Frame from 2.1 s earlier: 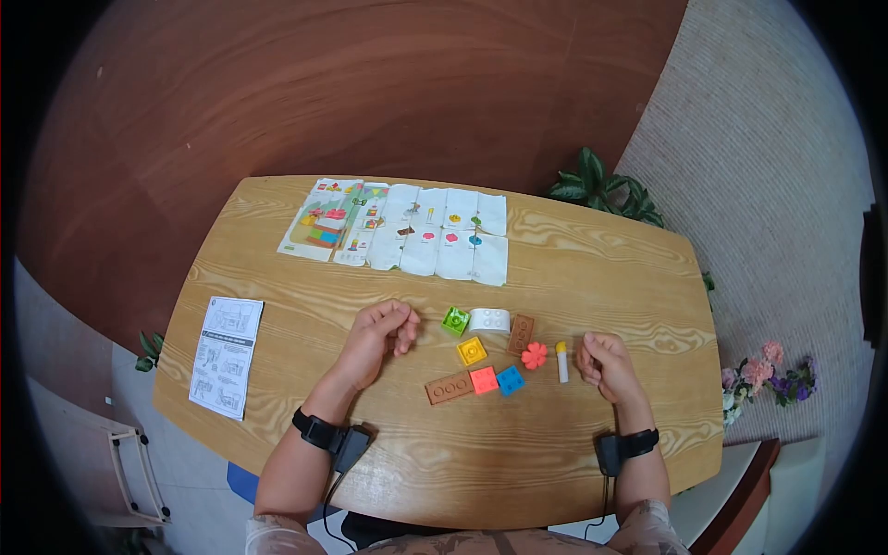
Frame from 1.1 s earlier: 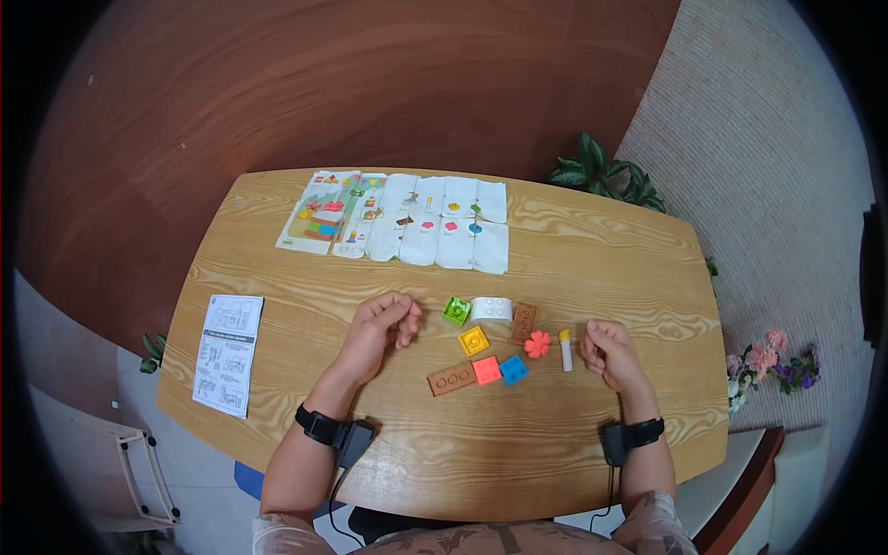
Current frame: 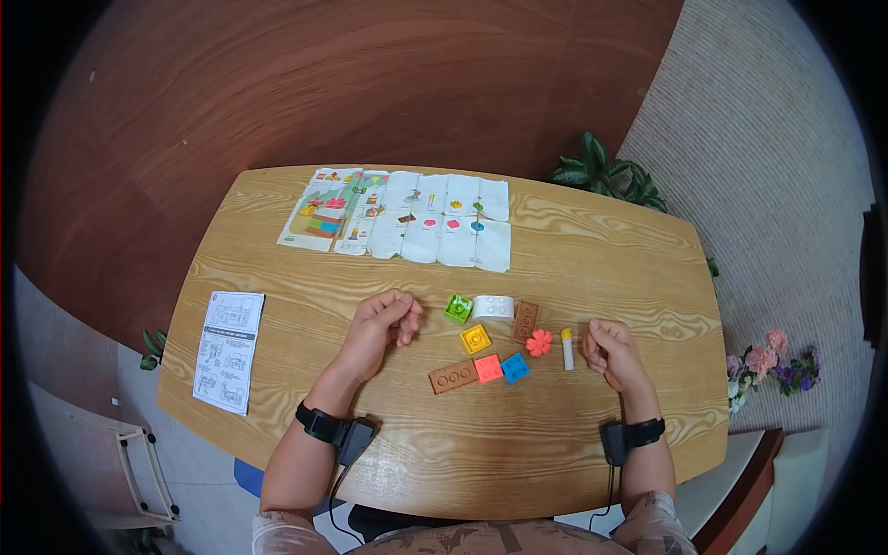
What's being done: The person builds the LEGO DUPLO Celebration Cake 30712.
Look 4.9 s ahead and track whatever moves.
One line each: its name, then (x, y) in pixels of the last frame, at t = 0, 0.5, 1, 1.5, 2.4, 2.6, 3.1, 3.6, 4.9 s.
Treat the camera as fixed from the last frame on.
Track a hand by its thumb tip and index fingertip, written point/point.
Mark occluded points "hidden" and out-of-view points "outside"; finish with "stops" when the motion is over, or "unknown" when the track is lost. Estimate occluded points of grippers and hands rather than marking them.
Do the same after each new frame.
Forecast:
brown flat rectangular plate: (524, 321) (524, 321) (524, 321) (524, 321) (524, 321) (528, 318) (525, 324) (522, 331) (511, 342)
blue square brick: (515, 368) (515, 368) (515, 368) (515, 368) (515, 368) (516, 369) (515, 369) (517, 372) (505, 383)
left hand: (407, 295)/(416, 312) (407, 295)/(418, 312) (406, 295)/(417, 312) (410, 294)/(419, 309) (487, 379)/(490, 329) (486, 384)/(500, 338) (481, 383)/(498, 355) (480, 382)/(500, 357) (490, 391)/(490, 372)
right hand: (593, 318)/(594, 350) (593, 318)/(593, 349) (593, 319)/(593, 350) (592, 317)/(589, 346) (525, 383)/(522, 320) (537, 374)/(528, 338) (545, 365)/(539, 345) (543, 368)/(531, 354) (531, 381)/(522, 356)

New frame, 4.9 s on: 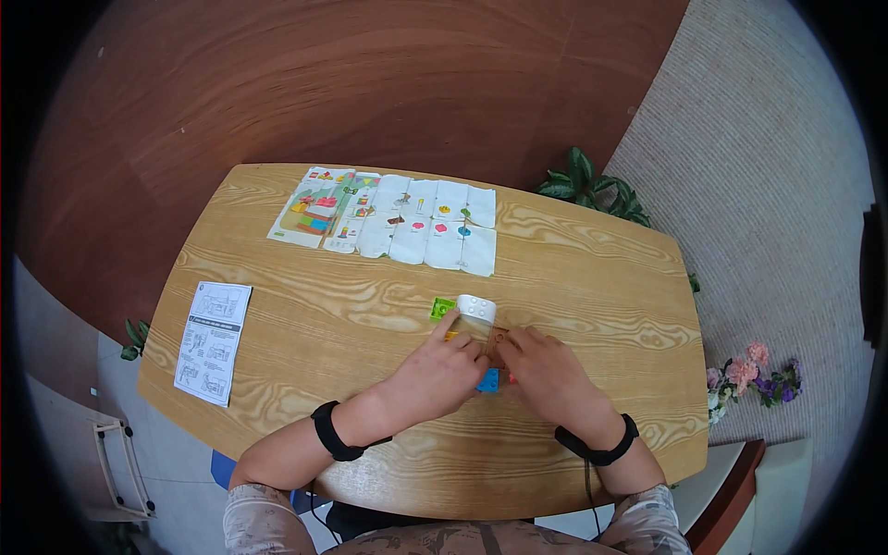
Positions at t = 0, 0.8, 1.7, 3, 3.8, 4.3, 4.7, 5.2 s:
yellow square brick: (451, 336) hidden (469, 360) (482, 350) (480, 354) (480, 356) (476, 396) hidden
brown flat rectangular plate: (494, 341) (496, 334) hidden (521, 350) (519, 351) (517, 357) (499, 392) (502, 403)
left hand: (473, 390)/(473, 371) (441, 359)/(449, 349) (471, 367)/(459, 356) (491, 370)/(488, 334) (487, 370)/(488, 334) (482, 372)/(484, 336) (472, 403)/(475, 373) (449, 387)/(454, 367)
right hand: (513, 381)/(505, 356) (507, 367)/(499, 348) (505, 364)/(503, 346) (501, 358)/(504, 330) (496, 364)/(501, 329) (497, 370)/(499, 330) (489, 405)/(490, 370) (504, 418)/(499, 395)

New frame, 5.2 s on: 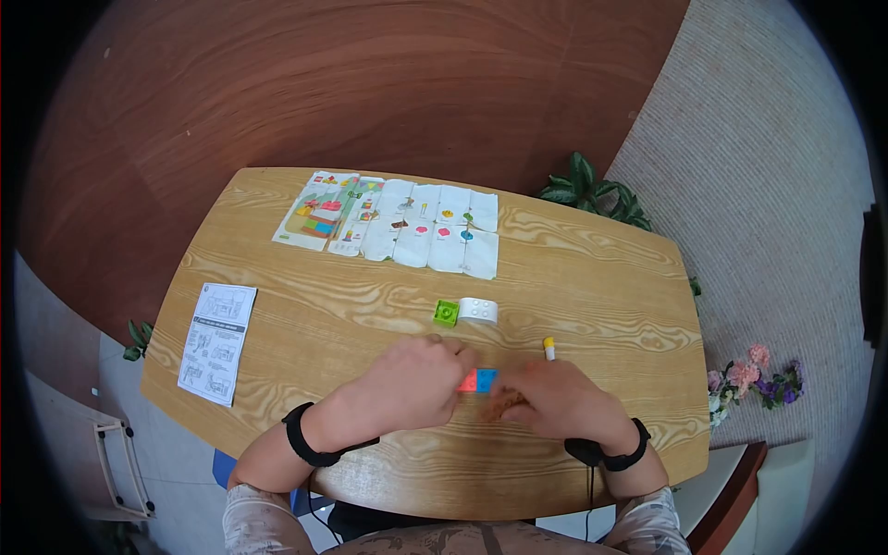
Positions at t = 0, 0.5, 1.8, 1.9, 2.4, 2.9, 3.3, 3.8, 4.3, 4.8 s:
brown flat rectangular plate: (504, 402) (494, 361) (485, 374) (485, 375) (513, 346) (520, 354) (528, 371) (527, 367) (525, 367) (523, 353)
brown flat rectangular plate: hidden hidden hidden hidden (442, 371) (444, 369) (446, 357) (446, 354) (471, 346) (485, 352)
left hand: (452, 387)/(457, 367) (462, 383)/(465, 349) (469, 388)/(459, 364) (469, 388)/(460, 364) (426, 363)/(446, 331) (425, 366)/(442, 340) (429, 382)/(444, 347) (423, 369)/(434, 345) (446, 359)/(465, 330) (470, 366)/(489, 333)
right hand: (506, 417)/(501, 395) (495, 373)/(496, 352) (490, 393)/(500, 370) (490, 393)/(500, 370) (513, 362)/(528, 345) (520, 373)/(526, 343) (530, 391)/(538, 357) (525, 385)/(539, 361) (521, 386)/(534, 358) (501, 373)/(515, 336)

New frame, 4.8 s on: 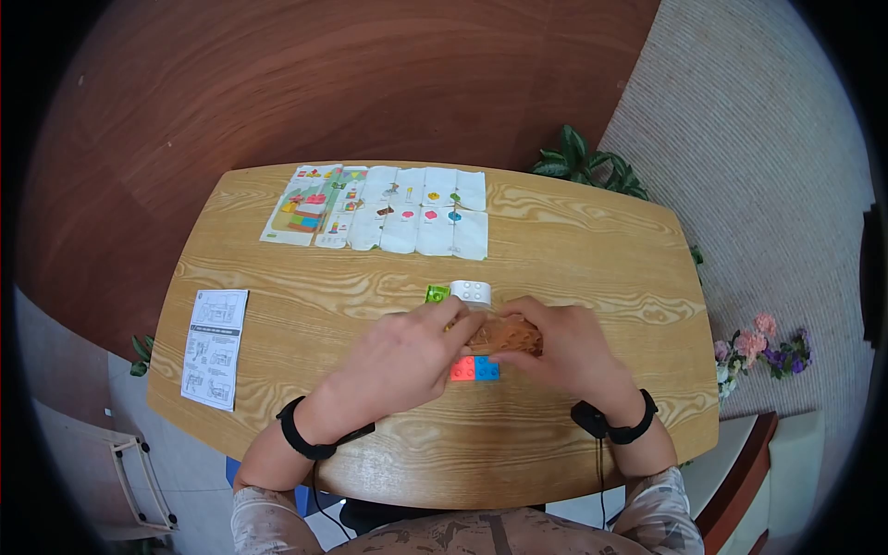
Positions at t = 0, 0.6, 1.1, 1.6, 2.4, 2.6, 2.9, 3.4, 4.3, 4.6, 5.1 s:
brown flat rectangular plate: (516, 336) (520, 346) (523, 347) (523, 362) (527, 363) (520, 363) (499, 369) (491, 372) (498, 370) (500, 368) (488, 371)
brown flat rectangular plate: (475, 337) (484, 343) (484, 345) (489, 349) (485, 358) (480, 365) (471, 365) stops
left hand: (460, 353)/(478, 317) (462, 364)/(477, 332) (468, 367)/(474, 335) (470, 371)/(480, 332) (470, 373)/(463, 353) (467, 377)/(458, 359) (456, 371)/(459, 353) (461, 382)/(458, 356) (461, 379)/(455, 358) stops
right hand: (494, 358)/(507, 318) (497, 369)/(504, 327) (500, 365)/(509, 331) (517, 373)/(499, 333) (522, 375)/(519, 357) (514, 378)/(520, 358) (497, 385)/(504, 356) (503, 379)/(506, 362) (503, 380)/(503, 362) stops

